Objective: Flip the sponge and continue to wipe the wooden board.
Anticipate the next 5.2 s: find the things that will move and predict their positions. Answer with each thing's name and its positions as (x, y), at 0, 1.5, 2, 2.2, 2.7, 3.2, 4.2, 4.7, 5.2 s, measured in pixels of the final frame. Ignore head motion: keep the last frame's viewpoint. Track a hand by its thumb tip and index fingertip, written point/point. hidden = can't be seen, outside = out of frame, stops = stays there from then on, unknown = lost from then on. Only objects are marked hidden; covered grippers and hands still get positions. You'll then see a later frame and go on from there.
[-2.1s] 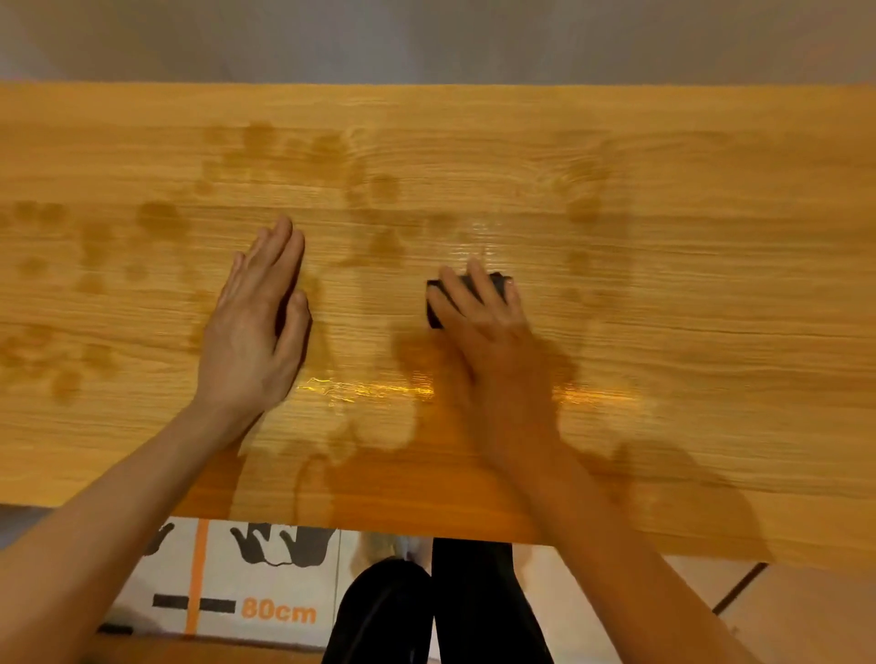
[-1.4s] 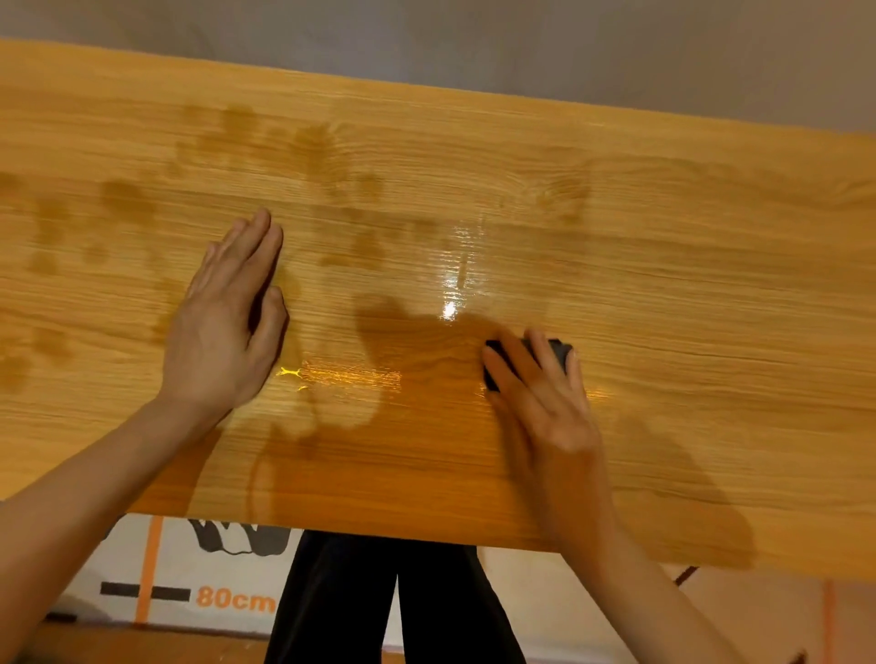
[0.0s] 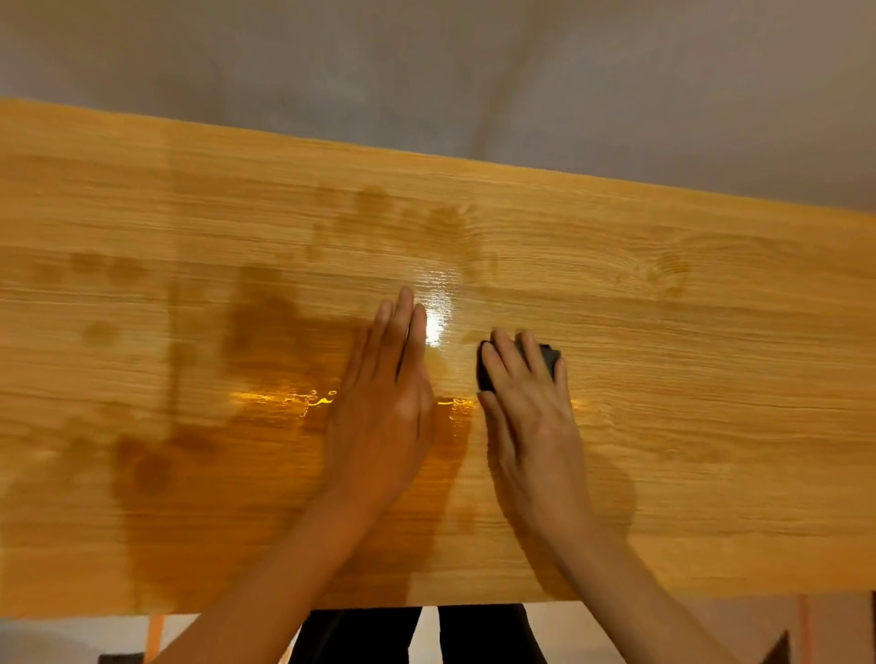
black sponge: (519, 367) (715, 296) (748, 276) (700, 224) (646, 189) (586, 182) (669, 182) (451, 152) (458, 165)
left hand: (419, 365)/(413, 302) (426, 263)/(418, 206) (422, 265)/(415, 207) (423, 264)/(415, 207) (421, 262)/(414, 205) (417, 265)/(413, 206) (427, 263)/(415, 205) (428, 263)/(415, 204) (235, 248)/(210, 188)
right hand: (488, 392)/(488, 340) (685, 305)/(699, 271) (718, 288)/(721, 252) (676, 245)/(666, 205) (626, 204)/(621, 166) (562, 199)/(568, 156) (651, 186)/(645, 161) (433, 119)/(443, 171) (440, 125)/(447, 166)

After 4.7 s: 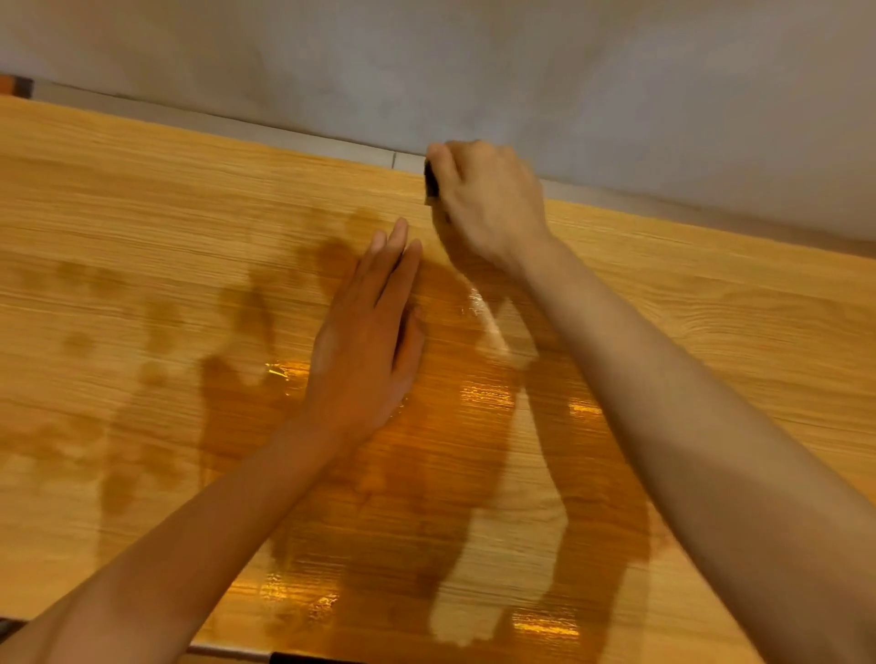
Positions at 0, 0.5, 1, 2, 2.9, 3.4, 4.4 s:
black sponge: (457, 179) (466, 193) (336, 171) (454, 256) (387, 253) (332, 281) (341, 278)
left hand: (418, 301)/(411, 235) (216, 270)/(197, 204) (215, 270)/(200, 203) (213, 270)/(195, 206) (211, 270)/(194, 200) (219, 268)/(201, 198) (205, 263)/(191, 197)
right hand: (439, 141)/(447, 199) (449, 147)/(453, 193) (298, 139)/(316, 169) (427, 262)/(441, 212) (354, 262)/(361, 211) (304, 294)/(308, 240) (307, 278)/(320, 236)

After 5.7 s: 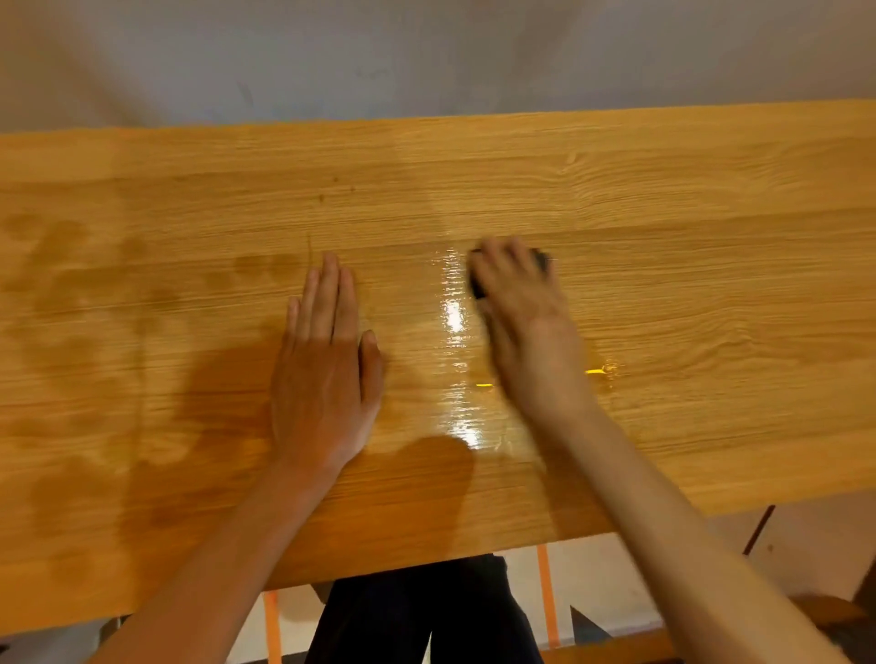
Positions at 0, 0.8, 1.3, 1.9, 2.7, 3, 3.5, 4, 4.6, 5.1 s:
black sponge: (509, 274) (609, 293) (556, 304) (499, 435) (426, 313) (439, 395) (446, 419) (423, 461) (492, 485) (488, 502)
left hand: (365, 327)/(339, 265) (374, 326)/(333, 265) (374, 324)/(334, 265) (371, 322)/(335, 262) (329, 431)/(292, 366) stops
right hand: (488, 300)/(481, 258) (585, 309)/(578, 265) (537, 329)/(520, 290) (484, 465)/(460, 424) (406, 329)/(389, 292) (427, 422)/(409, 378) (432, 447)/(419, 402) (409, 486)/(396, 440) (471, 510)/(462, 464) (477, 525)/(455, 482)

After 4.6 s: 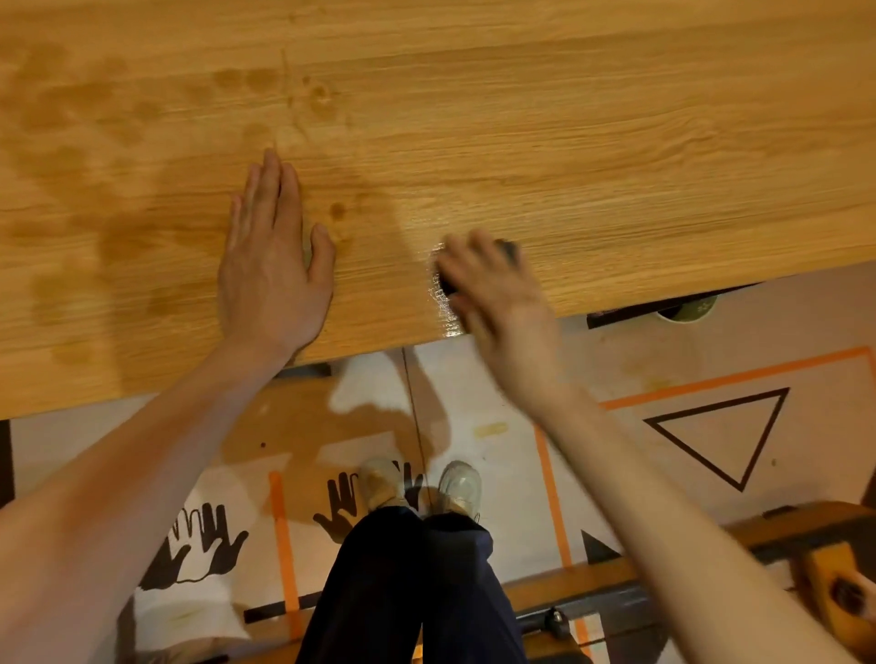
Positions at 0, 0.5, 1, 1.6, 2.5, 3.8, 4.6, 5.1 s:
black sponge: (478, 268) (474, 281) (600, 288) (580, 300) (275, 334) (273, 267) (203, 237) (163, 204)
left hand: (316, 217)/(275, 155) (315, 218)/(275, 158) (244, 246)/(204, 191) (246, 251)/(208, 196) (97, 244)/(71, 187) (99, 245)/(68, 182) (99, 241)/(76, 181) (99, 242)/(84, 182)
right hand: (460, 295)/(447, 252) (466, 300)/(441, 268) (590, 318)/(568, 267) (565, 325)/(555, 284) (247, 363)/(248, 314) (244, 295)/(256, 235) (182, 267)/(185, 216) (144, 236)/(138, 185)

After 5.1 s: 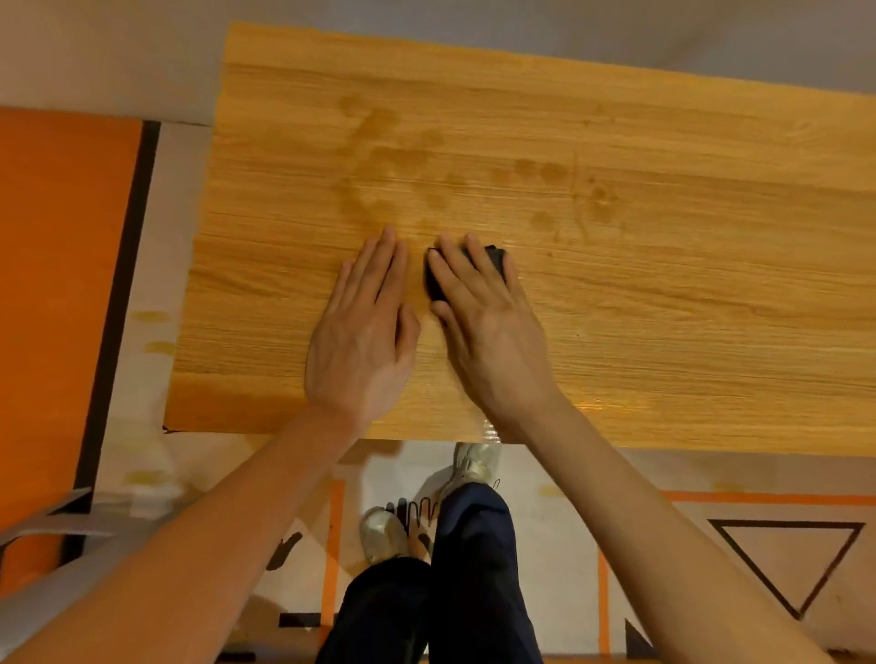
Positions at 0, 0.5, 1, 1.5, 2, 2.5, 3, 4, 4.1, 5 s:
black sponge: (464, 274) (471, 239) (506, 231) (636, 183) (609, 170) (559, 139) (498, 142) (476, 121) (583, 136) (603, 127)
left hand: (406, 297)/(397, 238) (406, 299)/(396, 242) (404, 301)/(395, 247) (389, 183)/(376, 135) (394, 163)/(393, 110) (395, 161)/(393, 106) (395, 164)/(394, 109) stops
right hand: (442, 299)/(443, 251) (448, 264)/(448, 219) (494, 256)/(474, 209) (616, 194)/(612, 150) (586, 177)/(587, 140) (537, 144)/(542, 113) (475, 159)/(479, 123) (459, 137)/(456, 103) (559, 154)/(557, 120) (582, 145)/(582, 107)

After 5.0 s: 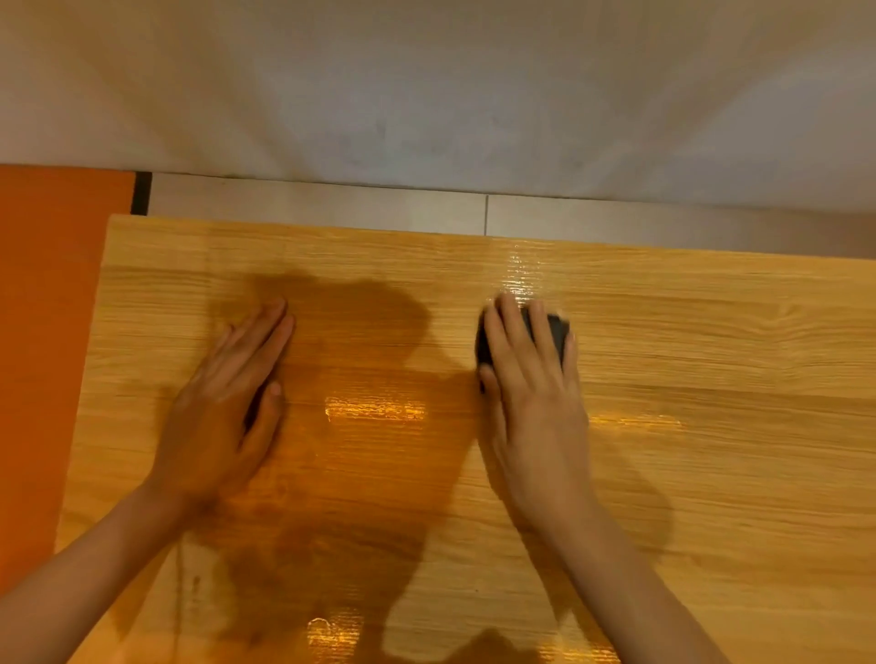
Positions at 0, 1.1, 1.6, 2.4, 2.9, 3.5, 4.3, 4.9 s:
black sponge: (521, 338) (397, 235) (421, 232) (224, 227) (307, 324) (255, 303) (399, 331) (375, 396)
left hand: (281, 377)/(285, 314) (280, 377)/(288, 313) (274, 376)/(282, 311) (161, 380)/(143, 319) (159, 377)/(144, 316) (152, 375)/(139, 313) stops
right hand: (493, 362)/(499, 307) (370, 251)/(377, 199) (384, 229)/(404, 220) (183, 212)/(210, 214) (290, 352)/(295, 296) (232, 323)/(238, 268) (375, 339)/(398, 291) (345, 404)/(374, 354)

